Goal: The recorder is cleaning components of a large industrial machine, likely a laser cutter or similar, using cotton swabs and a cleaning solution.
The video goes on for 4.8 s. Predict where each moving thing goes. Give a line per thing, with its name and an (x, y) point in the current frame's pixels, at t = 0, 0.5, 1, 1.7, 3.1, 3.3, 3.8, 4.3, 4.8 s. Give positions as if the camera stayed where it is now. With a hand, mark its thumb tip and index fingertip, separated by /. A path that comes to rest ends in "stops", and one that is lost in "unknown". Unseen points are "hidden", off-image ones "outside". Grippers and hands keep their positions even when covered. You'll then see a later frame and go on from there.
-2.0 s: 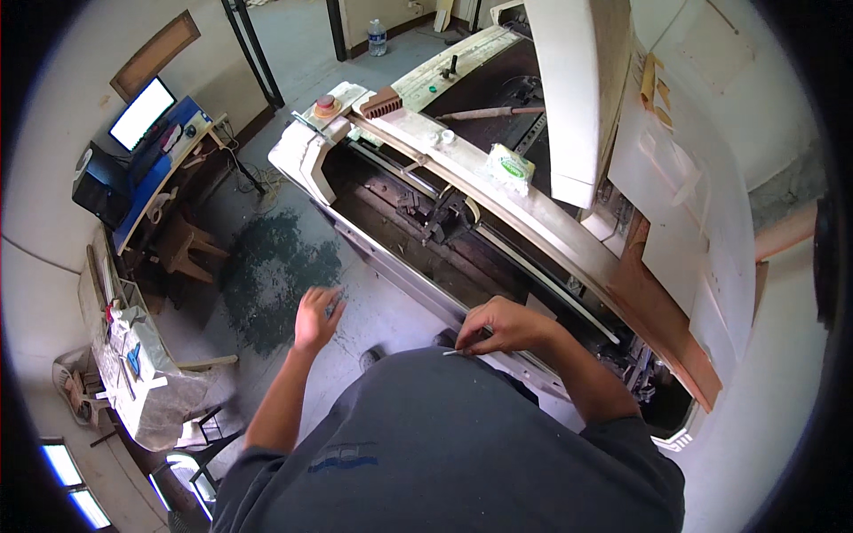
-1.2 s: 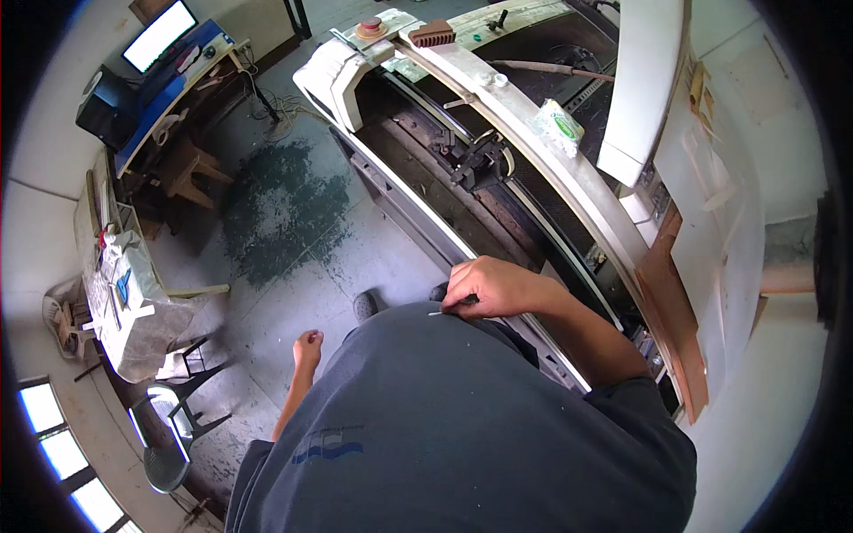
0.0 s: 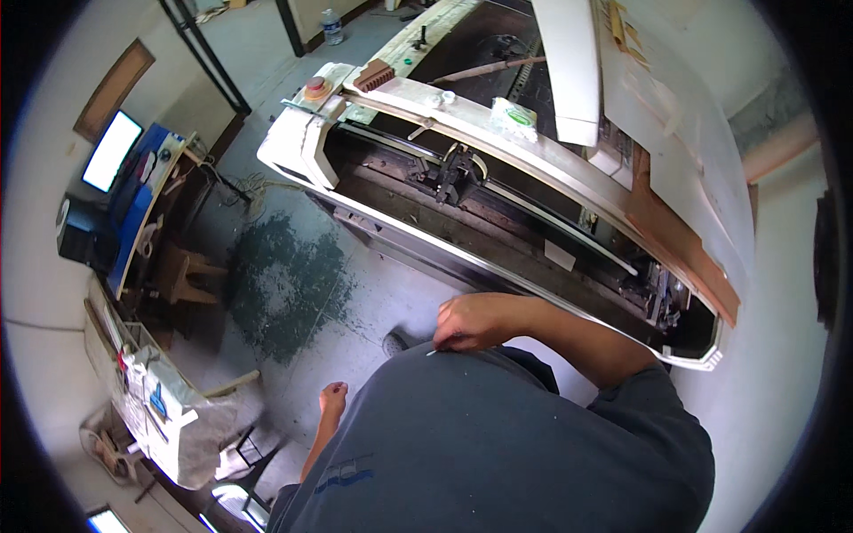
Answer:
white cotton swab: (435, 350) (450, 217) (426, 177) (430, 181) (420, 181) stops
left hand: (345, 383)/(341, 383) (337, 325)/(330, 319) (411, 185)/(399, 161) (403, 183)/(402, 162) (397, 187)/(395, 168) stops
right hand: (449, 353)/(439, 349) (455, 227)/(450, 223) (429, 185)/(430, 179) (431, 189)/(432, 182) (423, 193)/(426, 188) stops

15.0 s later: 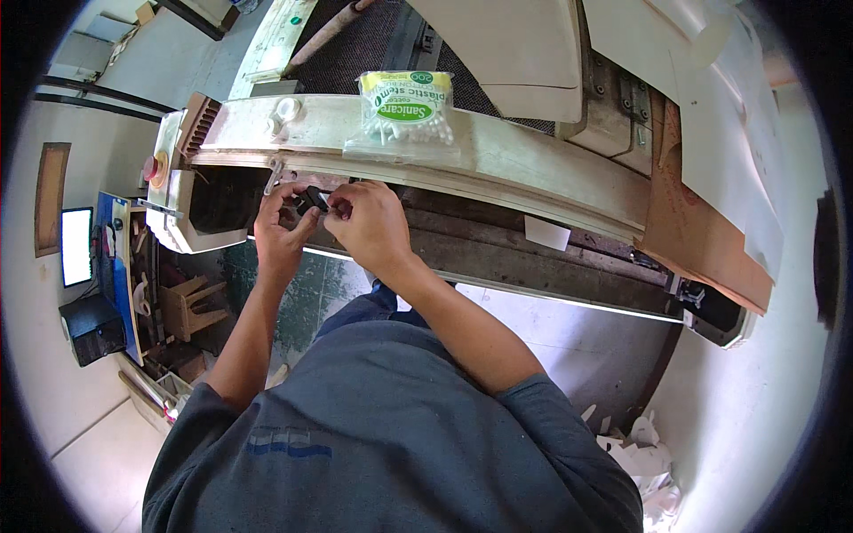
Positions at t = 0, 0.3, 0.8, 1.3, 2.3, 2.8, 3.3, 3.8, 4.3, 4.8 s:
white cotton swab: (328, 204) (328, 203) (330, 205) (327, 203) (336, 197) (343, 244) (327, 223) (176, 280) (149, 259) (125, 171)
left hand: (314, 210)/(300, 187) (314, 212)/(301, 188) (313, 212)/(301, 188) (315, 211)/(301, 188) (325, 209)/(311, 180) (310, 286)/(294, 252) (267, 321)/(249, 300) (185, 328)/(176, 312) (156, 290)/(152, 273) (124, 196)/(124, 183)
right hand: (332, 218)/(334, 203) (333, 213)/(334, 200) (334, 220)/(338, 209) (330, 215)/(333, 200) (339, 207)/(347, 194) (346, 259)/(351, 249) (320, 227)/(329, 216) (173, 275)/(172, 270) (148, 267)/(153, 260) (122, 179)/(129, 175)

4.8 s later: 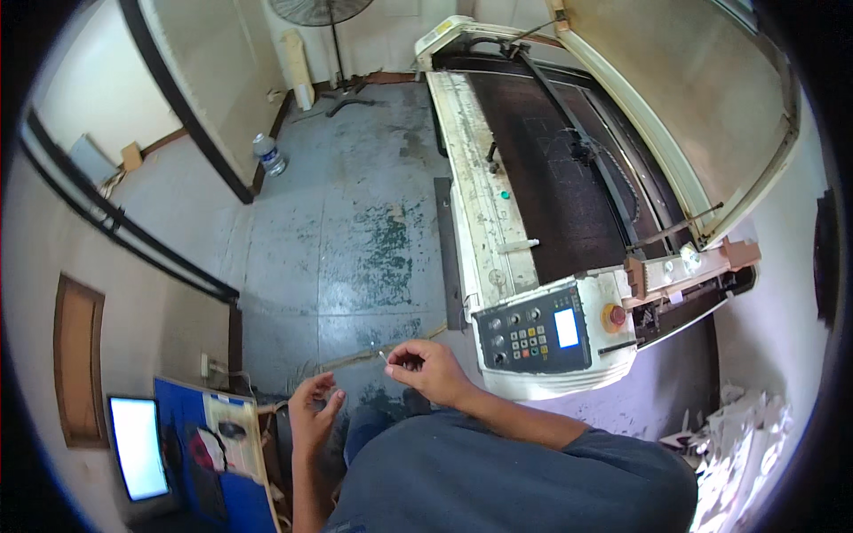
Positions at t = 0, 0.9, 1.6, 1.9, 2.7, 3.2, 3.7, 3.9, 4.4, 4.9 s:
white cotton swab: (385, 358) (468, 212) (664, 240) (604, 213) (536, 283) (539, 247) (509, 228) (502, 236) (503, 251) (513, 225)
Sanicare cotton swab packet: (690, 256) (690, 256) (690, 256) (690, 256) (696, 273) (623, 178) (489, 189) (486, 195) (496, 222) (496, 209)
left hand: (343, 395)/(332, 377) (408, 204)/(411, 199) (583, 204)/(598, 199) (670, 268)/(689, 261) (689, 279)/(701, 275) (609, 190)/(638, 178) (476, 195)/(501, 193) (475, 203)/(498, 203) (486, 229)/(509, 228) (466, 199)/(475, 200)
right hand: (388, 369)/(392, 363) (461, 217)/(466, 219) (656, 255)/(663, 250) (586, 219)/(594, 212) (511, 277)/(529, 273) (525, 248)/(534, 249) (503, 228)/(508, 234) (495, 235)/(501, 242) (493, 251)/(500, 259) (509, 229)/(515, 233)

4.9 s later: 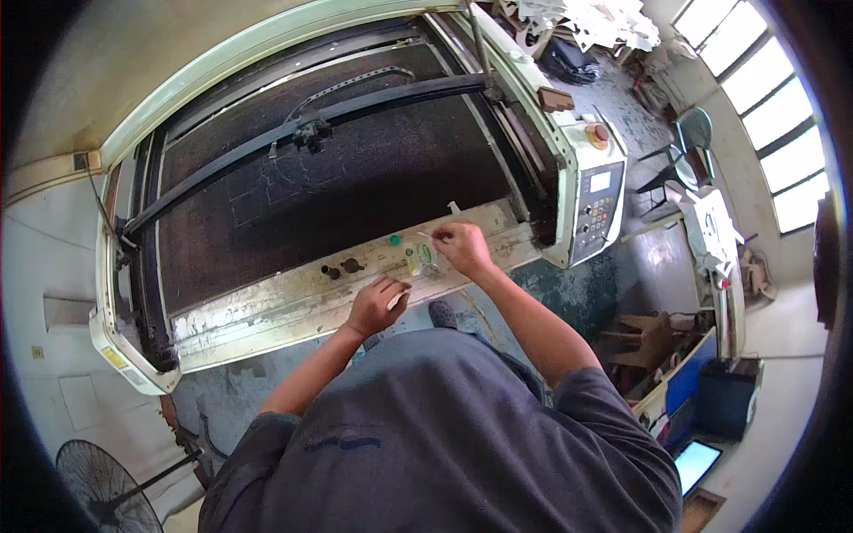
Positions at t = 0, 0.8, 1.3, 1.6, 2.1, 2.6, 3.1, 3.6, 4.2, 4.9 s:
white cotton swab: (428, 236) (391, 237) stops
left hand: (407, 299)/(405, 288) (322, 352)/(318, 345) (341, 366)/(340, 361) (351, 375)/(353, 373) (341, 379)/(339, 382) (343, 384)/(345, 382) (354, 315)/(349, 314) (405, 331)/(407, 323) (444, 366)/(443, 368) (462, 365)/(457, 357)
right hand: (437, 240)/(437, 232) (401, 242)/(400, 234) (399, 241)/(399, 234) (407, 229)/(409, 226) (456, 355)/(459, 359) (478, 371)/(473, 359) (491, 359)/(484, 356) (508, 385)/(499, 380) (474, 390)/(476, 375) (467, 363)/(473, 364)

